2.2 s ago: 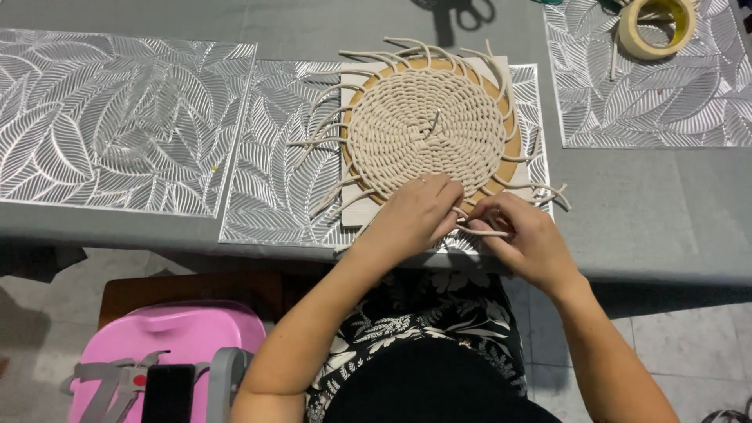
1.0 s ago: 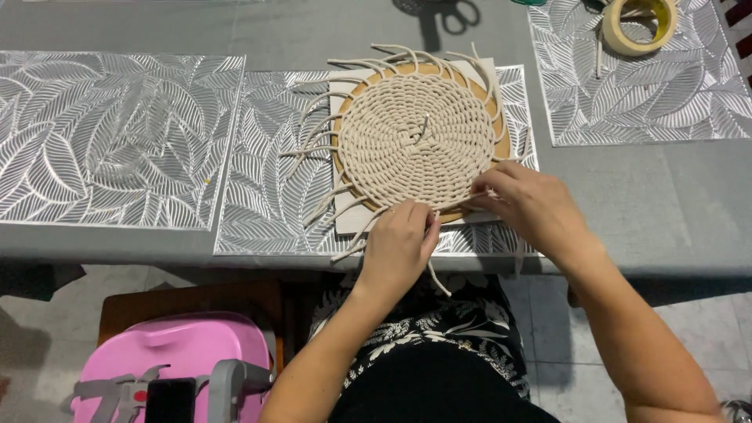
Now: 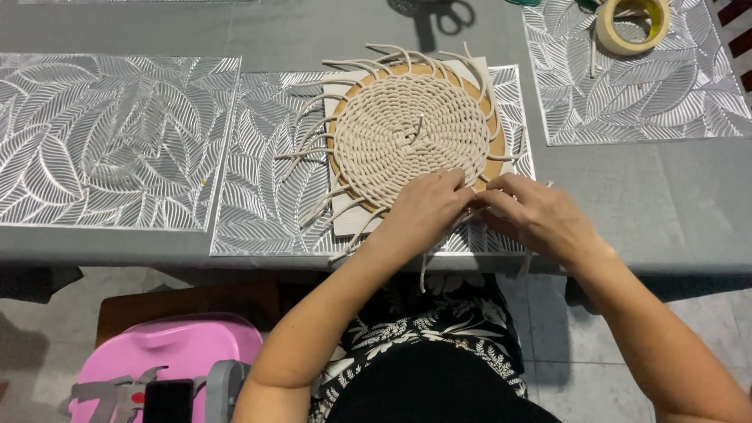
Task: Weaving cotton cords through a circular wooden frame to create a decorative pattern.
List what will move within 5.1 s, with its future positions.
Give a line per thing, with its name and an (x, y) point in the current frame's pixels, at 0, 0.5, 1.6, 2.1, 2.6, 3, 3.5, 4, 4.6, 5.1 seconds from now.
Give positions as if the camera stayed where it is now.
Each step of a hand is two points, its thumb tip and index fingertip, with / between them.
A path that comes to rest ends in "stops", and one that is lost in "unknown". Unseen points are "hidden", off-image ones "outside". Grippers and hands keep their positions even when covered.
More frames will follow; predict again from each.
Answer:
long cream cotton weaving cords: (484, 206) (491, 194) (496, 212) (508, 194) (506, 190) (500, 188) (501, 179) (497, 170) (597, 213) (599, 235)
left hand: (466, 211)/(464, 202) (450, 212)/(456, 203) (465, 220)/(456, 213) (491, 187)/(491, 181) (495, 190)/(489, 188) (479, 188)/(478, 184) (461, 230)/(468, 225) (468, 242)/(486, 209) (478, 248)/(478, 187) (477, 248)/(472, 193)
right hand: (488, 214)/(484, 202) (490, 193)/(488, 189) (527, 221)/(502, 210) (515, 202)/(507, 200) (510, 206)/(506, 205) (500, 211)/(493, 199) (482, 196)/(488, 187) (478, 186)/(483, 177) (715, 263)/(686, 257) unknown

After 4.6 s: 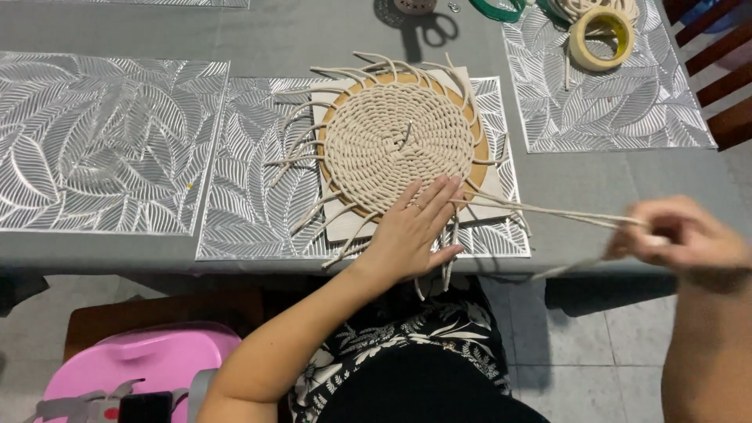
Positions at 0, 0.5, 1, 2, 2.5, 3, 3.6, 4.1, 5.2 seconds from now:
long cream cotton weaving cords: (576, 215) (578, 236) (580, 258) (508, 214) (520, 196) (517, 199) (465, 206) (402, 207) (415, 215)
left hand: (465, 249)/(465, 191) (464, 250)/(459, 196) (465, 248)/(457, 199) (462, 255)/(464, 197) (388, 252)/(372, 221) (346, 253)/(338, 222) (332, 238)/(327, 232) (360, 205)/(349, 203) (389, 215)/(373, 207)

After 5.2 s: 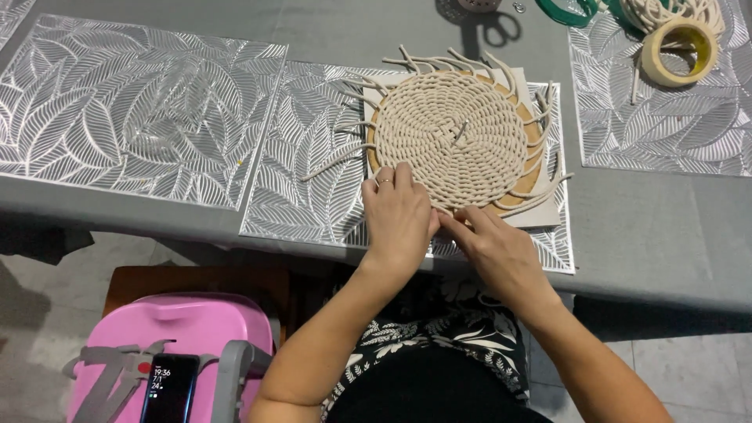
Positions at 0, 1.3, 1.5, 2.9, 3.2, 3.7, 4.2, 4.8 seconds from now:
long cream cotton weaving cords: (458, 215) (466, 217) (458, 212) (488, 218) (485, 218) (480, 220) (500, 220) (499, 217)
left hand: (430, 212)/(416, 202) (404, 217)/(387, 214) (430, 220)/(413, 214) (474, 212)/(468, 206) (460, 230)/(459, 224) (455, 231)/(443, 219) (449, 224)/(438, 221) (461, 221)/(448, 217)
right hand: (453, 232)/(447, 222) (453, 226)/(461, 208) (452, 219)/(460, 208) (489, 237)/(484, 227) (485, 235)/(481, 225) (480, 229)/(477, 214) (473, 221)/(473, 222) (512, 222)/(504, 222)

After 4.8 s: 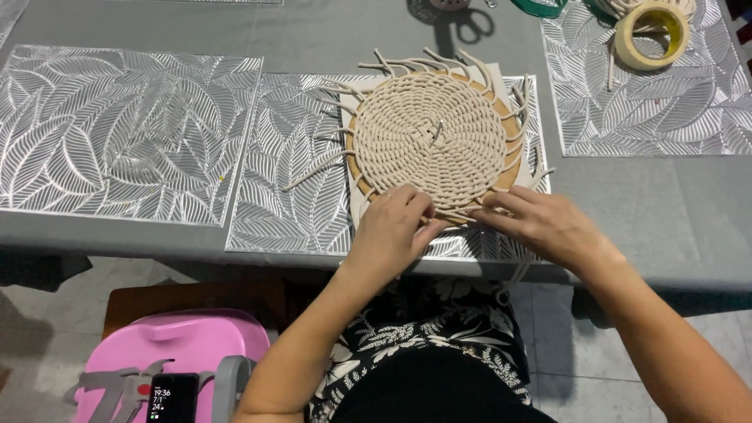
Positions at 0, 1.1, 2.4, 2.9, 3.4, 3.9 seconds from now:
long cream cotton weaving cords: (482, 214) (504, 212) (493, 203) (499, 189) (513, 212) (516, 208)
left hand: (443, 222)/(429, 218) (472, 208)/(474, 206) (463, 234)/(440, 229) (465, 226)/(444, 219) (462, 214)/(450, 211) (492, 197)/(488, 190)
right hand: (495, 218)/(487, 218) (492, 224)/(486, 220) (477, 212)/(475, 201) (488, 196)/(488, 185) (523, 216)/(504, 211) (535, 198)/(518, 201)

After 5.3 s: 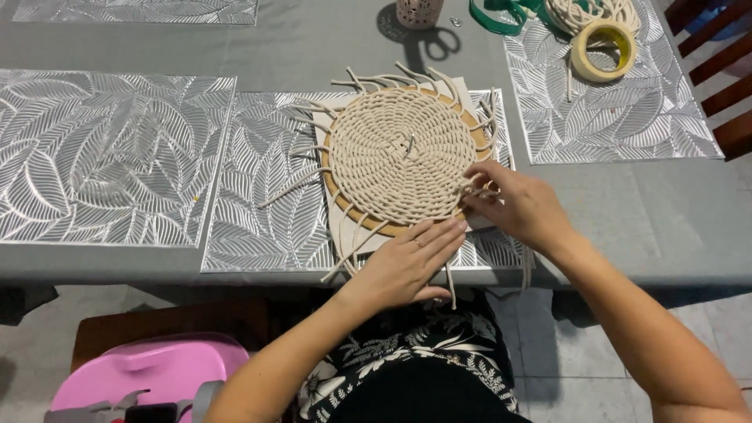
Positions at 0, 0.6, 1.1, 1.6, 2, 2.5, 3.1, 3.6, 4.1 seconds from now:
long cream cotton weaving cords: (484, 193) (484, 199) (614, 217) (627, 244) (637, 242) (641, 233) (606, 180) (587, 209) (568, 214)
left hand: (456, 298)/(468, 235) (466, 281)/(463, 210) (463, 276)/(458, 210) (463, 278)/(459, 211) (464, 279)/(459, 212) (464, 280)/(460, 212) (399, 277)/(389, 241) (382, 275)/(381, 248) (360, 219)/(344, 233)
right hand: (469, 199)/(471, 181) (475, 202)/(473, 194) (688, 254)/(679, 253) (704, 165)/(715, 142) (482, 215)/(481, 204) (486, 214)/(482, 203) (469, 101)/(465, 106) (481, 187)/(490, 197) (415, 233)/(431, 214)

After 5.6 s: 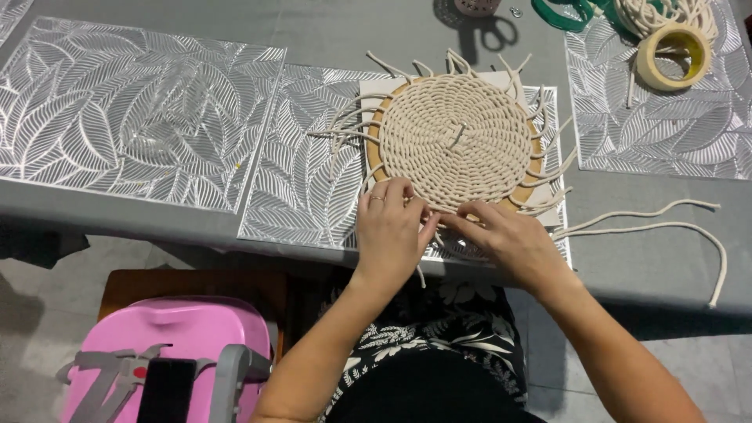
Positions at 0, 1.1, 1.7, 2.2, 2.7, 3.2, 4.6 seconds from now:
left hand: (438, 215)/(420, 215) (397, 229)/(373, 252) (425, 219)/(418, 211) (425, 215)/(420, 209) (469, 215)/(466, 208) (469, 215)/(473, 199) (452, 227)/(443, 218)
right hand: (466, 227)/(454, 221) (459, 231)/(452, 221) (474, 215)/(475, 204) (492, 224)/(474, 215) (495, 227)/(486, 222) (493, 230)/(486, 223) (475, 228)/(478, 216)

